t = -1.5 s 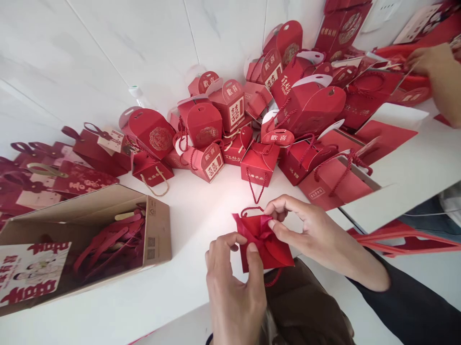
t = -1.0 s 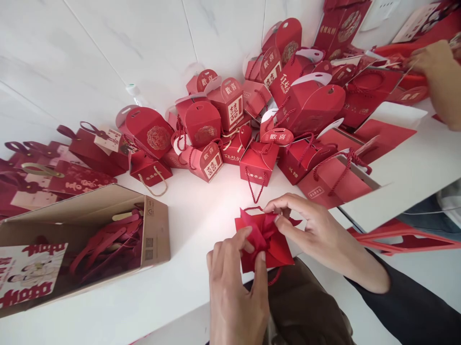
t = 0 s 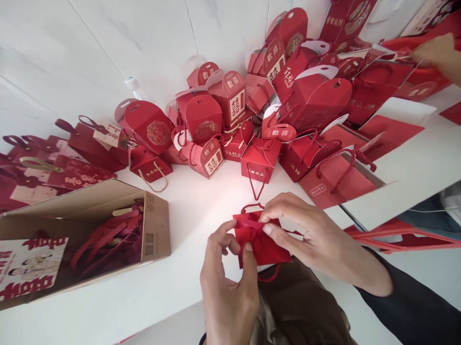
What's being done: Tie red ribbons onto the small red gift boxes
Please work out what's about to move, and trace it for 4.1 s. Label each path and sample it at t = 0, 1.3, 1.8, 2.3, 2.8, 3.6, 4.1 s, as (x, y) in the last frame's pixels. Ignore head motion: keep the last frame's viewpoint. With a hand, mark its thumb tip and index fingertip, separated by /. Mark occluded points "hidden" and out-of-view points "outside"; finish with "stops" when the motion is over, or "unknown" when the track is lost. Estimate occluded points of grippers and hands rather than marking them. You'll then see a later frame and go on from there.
red satin ribbon: (254, 227) (255, 236) (257, 236) (257, 237) (251, 234) (255, 241) (255, 245)
left hand: (243, 243)/(237, 225) (234, 241)/(239, 243) (240, 244)/(235, 236) (245, 249)/(245, 257) (234, 240)/(235, 248) (239, 252)/(240, 259) (244, 252)/(245, 259)
right hand: (267, 228)/(260, 234) (271, 211)/(269, 213) (274, 209)/(273, 214) (276, 212)/(272, 213) (275, 214)/(273, 216) (279, 216)/(273, 215) (263, 229)/(259, 236)

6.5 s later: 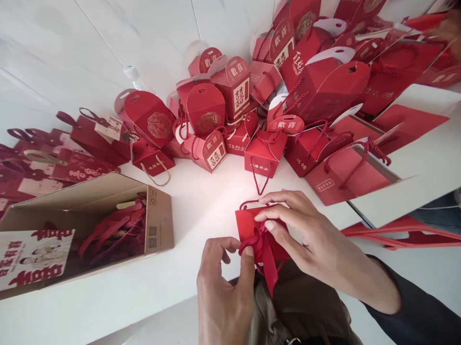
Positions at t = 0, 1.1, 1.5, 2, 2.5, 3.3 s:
left hand: (245, 244)/(243, 252) (235, 240)/(236, 241) (243, 237)/(244, 256) (236, 237)/(235, 238) (241, 235)/(244, 249) (244, 242)/(245, 264)
right hand: (269, 222)/(256, 222) (273, 221)/(269, 227) (272, 220)/(267, 227) (272, 221)/(267, 228) (262, 229)/(258, 236) (283, 206)/(281, 211)

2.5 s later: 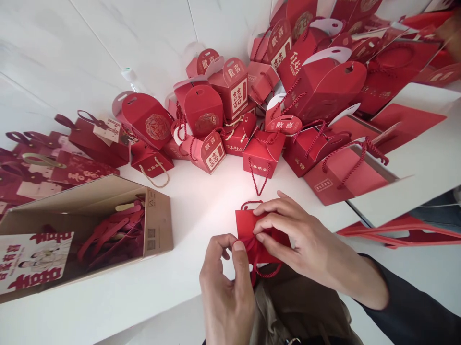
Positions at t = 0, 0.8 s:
red satin ribbon: (255, 245) (260, 236)
left hand: (238, 236)/(242, 251) (241, 244)/(243, 266)
right hand: (260, 231)/(256, 237) (280, 207)/(279, 212)

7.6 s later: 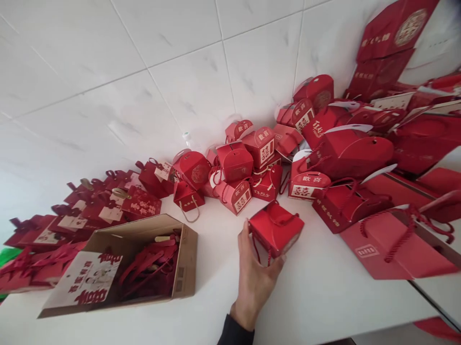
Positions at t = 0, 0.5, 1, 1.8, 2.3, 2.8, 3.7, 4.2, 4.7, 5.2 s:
open cardboard box: (130, 266) (130, 266) (130, 266) (139, 337) outside outside outside (150, 333) outside outside
white illustrated card with red characters: (86, 279) (86, 279) (86, 279) (86, 279) (86, 279) (86, 279) (86, 279) outside outside outside
bunch of red ribbons and straps: (150, 268) (150, 268) (150, 268) (179, 313) (176, 319) (184, 324) (189, 319) (175, 333) (175, 333) (183, 340)
left hand: (278, 253)/(246, 220) (171, 298)/(163, 282) outside (144, 308)/(155, 295) (162, 335)/(162, 297) (164, 335)/(179, 322) (144, 318)/(160, 313) outside/(93, 324) outside/(54, 326) outside

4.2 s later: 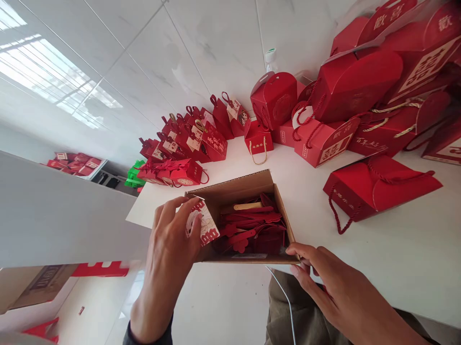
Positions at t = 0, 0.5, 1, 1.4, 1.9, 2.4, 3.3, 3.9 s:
open cardboard box: (241, 220) (235, 223) (241, 229) (222, 226) (224, 228) (227, 230) (236, 225) (237, 222)
white illustrated card with red characters: (200, 222) (197, 237) (197, 230) (193, 226) (193, 227) (193, 227) (197, 228) (197, 230)
bunch of red ribbons and straps: (251, 230) (251, 230) (251, 237) (252, 237) (255, 236) (251, 236) (239, 228) (243, 218)
left hand: (196, 214)/(201, 202) (189, 219)/(184, 192) (189, 232)/(182, 209) (191, 233)/(184, 207) (190, 232)/(186, 208) (190, 233)/(187, 209) (192, 231)/(187, 208) (193, 230)/(187, 206)
right hand: (296, 266)/(285, 252) (291, 259)/(283, 245) (237, 233)/(235, 241) (224, 218)/(229, 220) (225, 220)/(231, 222) (239, 241)/(240, 243) (237, 227)/(237, 232) (237, 232)/(233, 235)

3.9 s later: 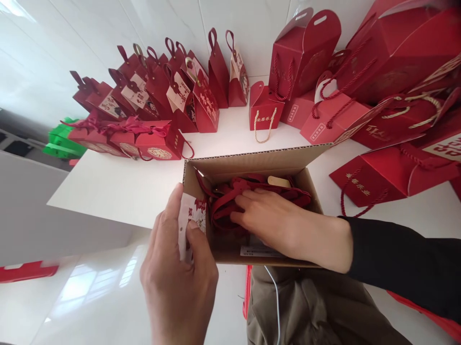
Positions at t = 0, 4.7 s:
open cardboard box: (254, 208) (246, 169)
white illustrated card with red characters: (192, 220) (207, 171)
bunch of red ribbons and straps: (245, 203) (246, 181)
left hand: (189, 221)/(179, 184) (318, 220)/(295, 204)
right hand: (242, 221)/(234, 224) outside

